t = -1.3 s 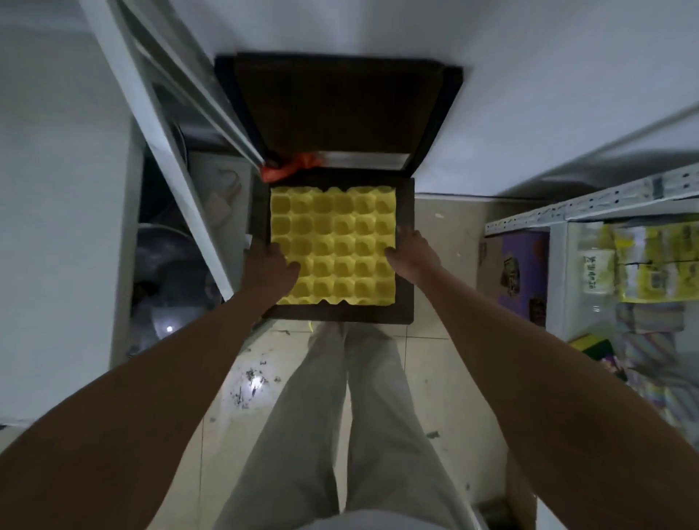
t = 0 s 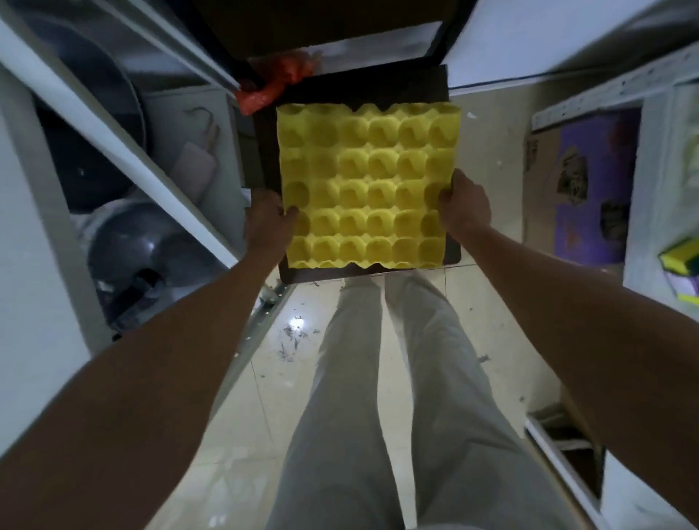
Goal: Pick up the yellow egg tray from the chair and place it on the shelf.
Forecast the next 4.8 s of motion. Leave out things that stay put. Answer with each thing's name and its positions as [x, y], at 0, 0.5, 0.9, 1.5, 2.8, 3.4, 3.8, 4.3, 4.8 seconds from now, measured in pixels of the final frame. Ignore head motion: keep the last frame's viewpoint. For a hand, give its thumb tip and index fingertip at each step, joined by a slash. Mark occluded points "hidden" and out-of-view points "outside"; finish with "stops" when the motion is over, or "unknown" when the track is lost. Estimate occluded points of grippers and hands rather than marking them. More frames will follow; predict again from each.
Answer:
yellow egg tray: [368, 188] [501, 324] outside outside outside outside outside outside outside
left hand: [294, 206]/[283, 209] [435, 281]/[406, 286] outside outside outside outside outside outside outside
right hand: [452, 191]/[451, 188] [589, 383]/[599, 372] outside outside outside outside outside outside outside

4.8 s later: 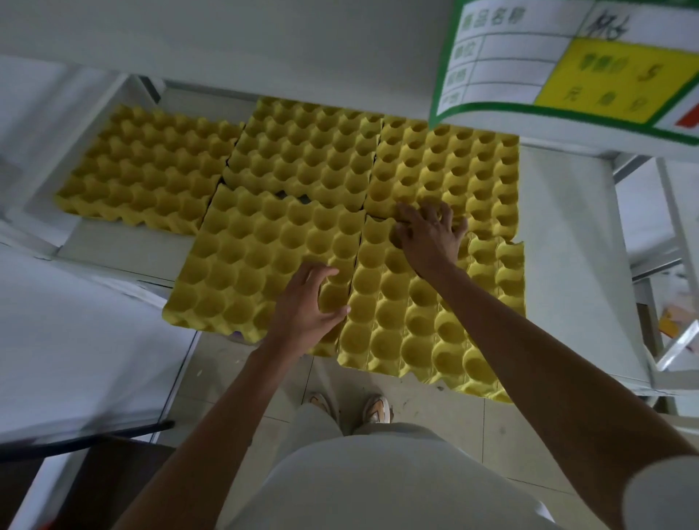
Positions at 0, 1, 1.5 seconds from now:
left hand: [349, 307]/[334, 269] [215, 253]/[213, 233] [171, 217]/[171, 190]
right hand: [400, 225]/[403, 206] [304, 209]/[311, 176] [291, 203]/[290, 174]

